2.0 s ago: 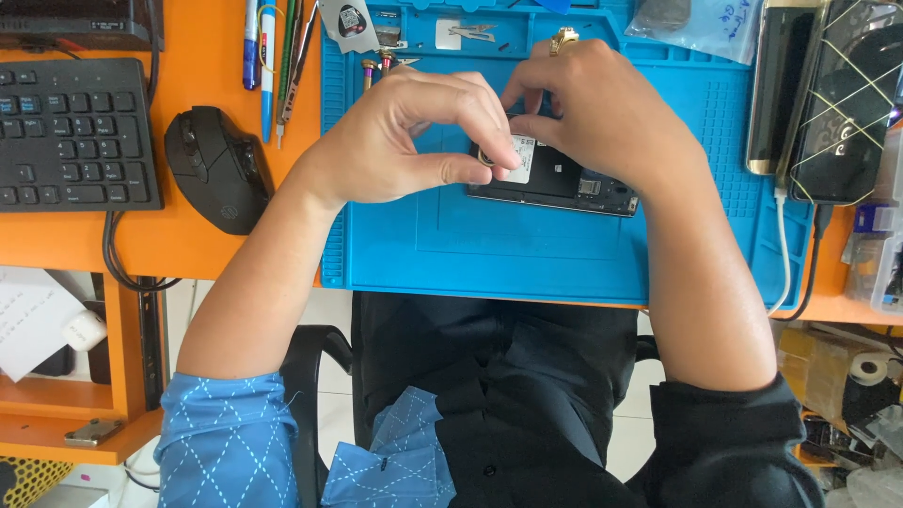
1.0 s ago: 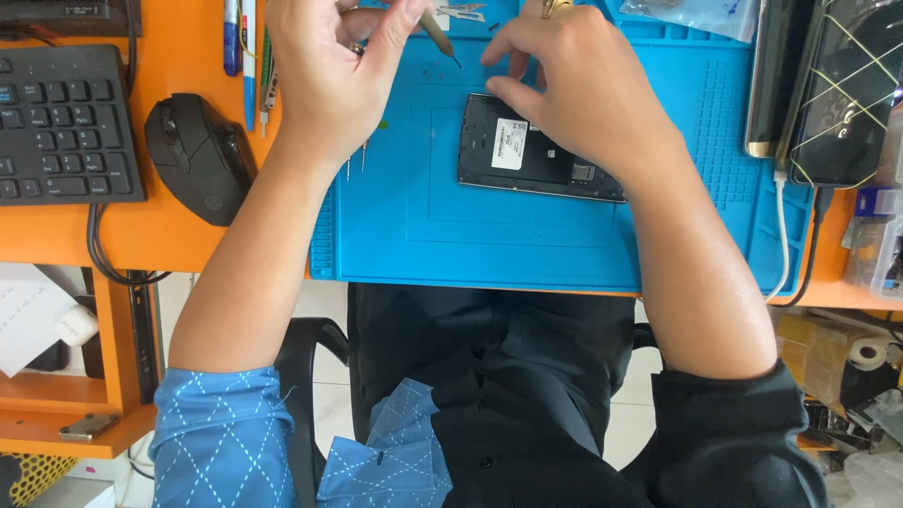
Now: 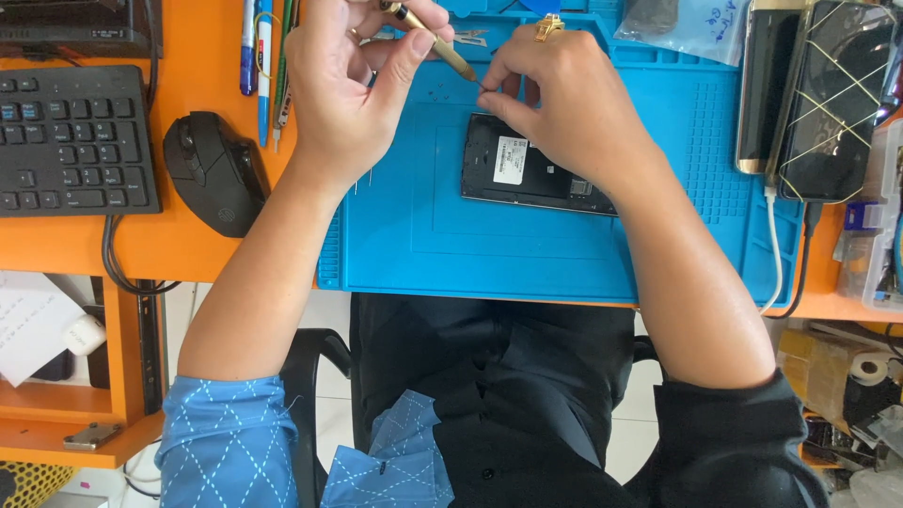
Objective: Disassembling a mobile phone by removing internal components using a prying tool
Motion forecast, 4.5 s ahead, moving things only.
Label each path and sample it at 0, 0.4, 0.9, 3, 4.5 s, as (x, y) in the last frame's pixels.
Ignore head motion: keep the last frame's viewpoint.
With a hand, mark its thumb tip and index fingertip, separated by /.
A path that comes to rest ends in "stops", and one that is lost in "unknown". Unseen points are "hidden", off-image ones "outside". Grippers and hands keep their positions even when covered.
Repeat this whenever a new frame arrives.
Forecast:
gold precision screwdriver: (435, 42) (449, 53) (470, 80) hidden (423, 41)
left hand: (428, 35)/(418, 11) (436, 44)/(428, 22) (477, 76)/(472, 57) unknown
right hand: (480, 102)/(490, 95) (487, 102)/(493, 85) (514, 126)/(518, 114) (514, 124)/(529, 114) (498, 104)/(499, 94)

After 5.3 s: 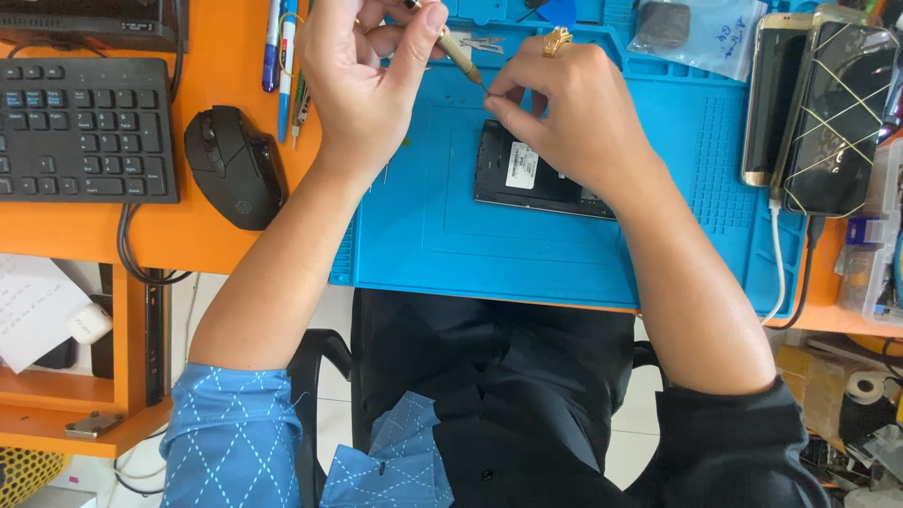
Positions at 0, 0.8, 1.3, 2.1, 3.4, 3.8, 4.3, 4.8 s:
gold precision screwdriver: (450, 44) (439, 37) (442, 38) (437, 34) (468, 100) (479, 112) (497, 103) (492, 115)
left hand: (435, 18)/outside (418, 10)/outside (419, 12)/outside (410, 11)/outside (472, 84)/(465, 66) (489, 101)/(484, 77) (508, 107)/(505, 91) (502, 106)/(505, 89)
right hand: (487, 102)/(495, 100) (489, 89)/(496, 92) (490, 87)/(496, 92) (488, 88)/(491, 88) (501, 136)/(497, 114) (502, 140)/(509, 118) (509, 133)/(509, 116) (508, 135)/(515, 120)

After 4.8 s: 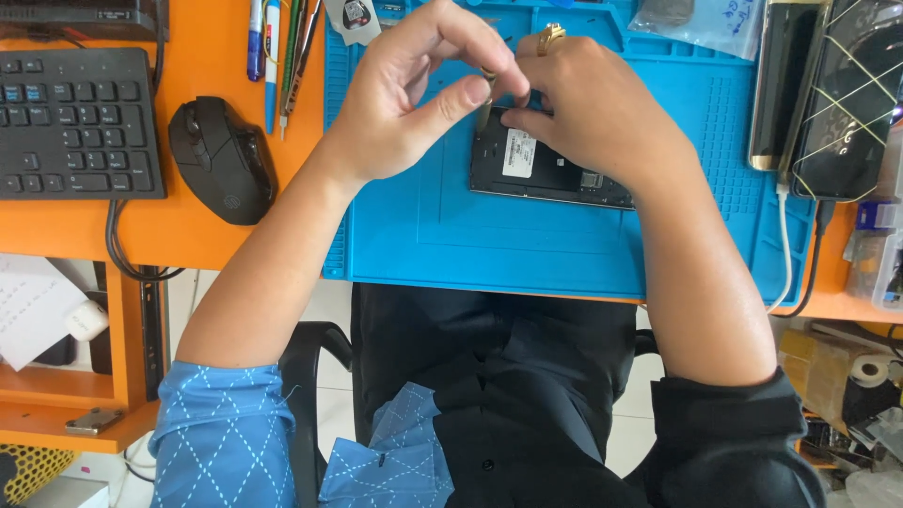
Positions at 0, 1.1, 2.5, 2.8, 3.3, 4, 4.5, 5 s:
gold precision screwdriver: (485, 99) (493, 91) hidden (444, 41) (448, 46) (468, 105) (479, 108) (489, 111)
right hand: (506, 120)/(513, 104) (506, 118)/(518, 95) (480, 98)/(486, 80) (479, 92)/(490, 89) (484, 91)/(491, 98) (503, 119)/(507, 103) (506, 110)/(509, 98) (507, 108)/(517, 111)

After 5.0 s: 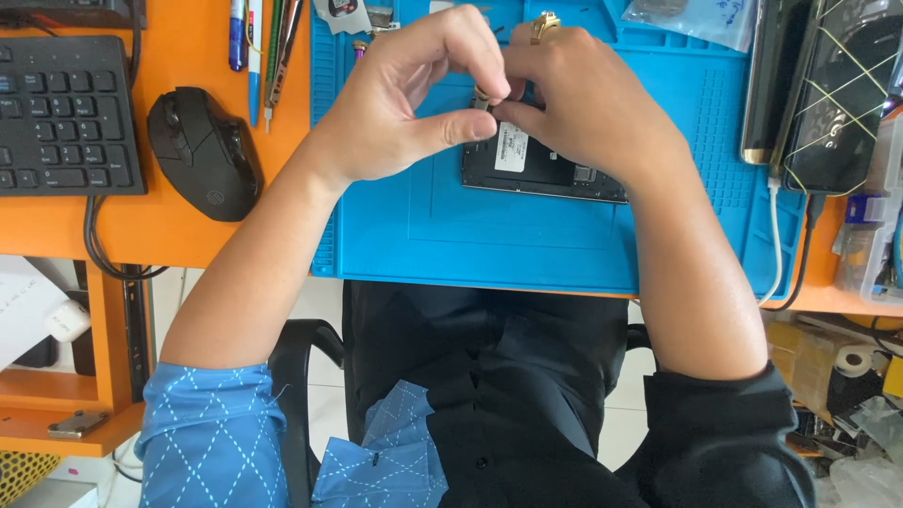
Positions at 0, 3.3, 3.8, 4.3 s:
gold precision screwdriver: (480, 104) hidden hidden (463, 92)
right hand: (498, 101)/(508, 104) (465, 87)/(480, 86) (467, 83)/(486, 92) (493, 99)/(501, 83)

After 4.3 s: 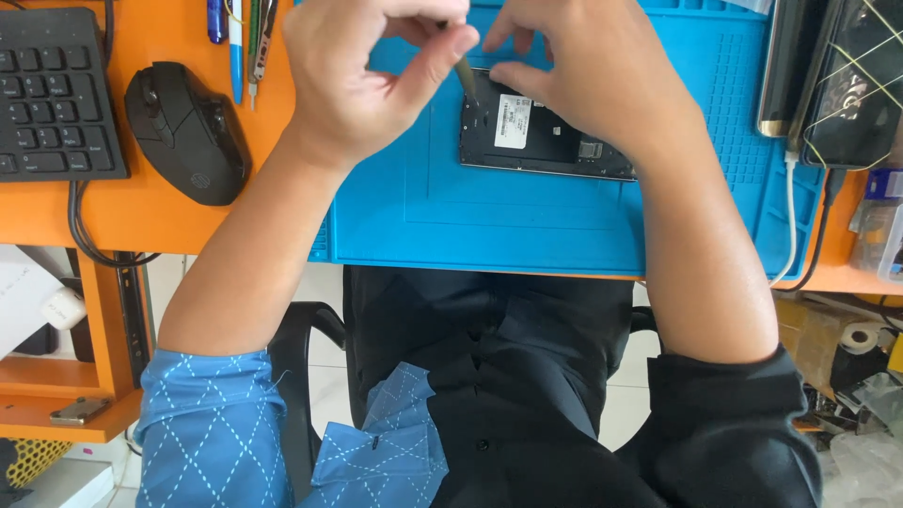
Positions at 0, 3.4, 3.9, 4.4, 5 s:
right hand: (495, 68)/(503, 50) (476, 76)/(493, 73) (479, 77)/(494, 74) (501, 78)/(501, 51) (497, 78)/(501, 70)

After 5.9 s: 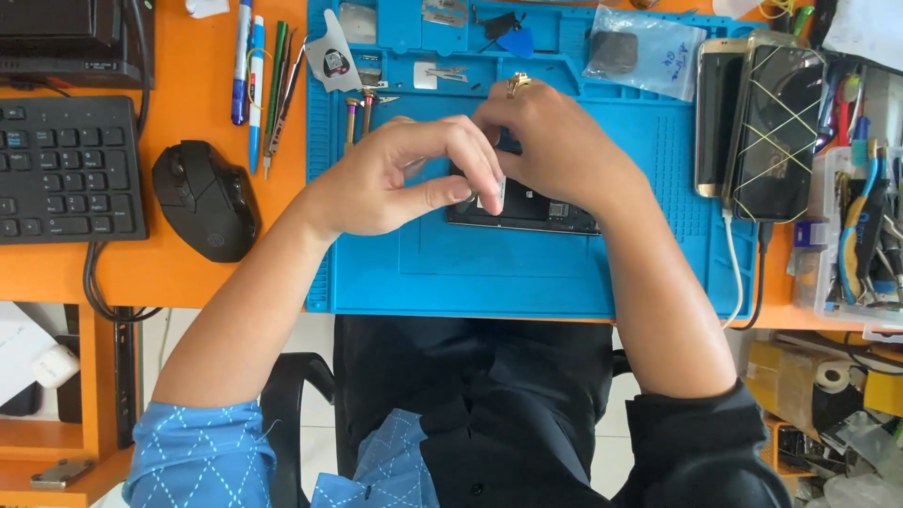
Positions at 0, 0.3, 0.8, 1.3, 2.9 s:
black opened smartphone: (523, 190) (525, 193) (523, 193) (524, 198) (544, 164)
left hand: (483, 191)/(495, 201) (487, 213)/(493, 202) (486, 210)/(494, 209) (461, 121)/(454, 64) (353, 93)/(349, 128)
right hand: (477, 154)/(478, 156) (481, 150)/(481, 156) (504, 237)/(505, 147) (503, 233)/(495, 162) (514, 102)/(523, 102)

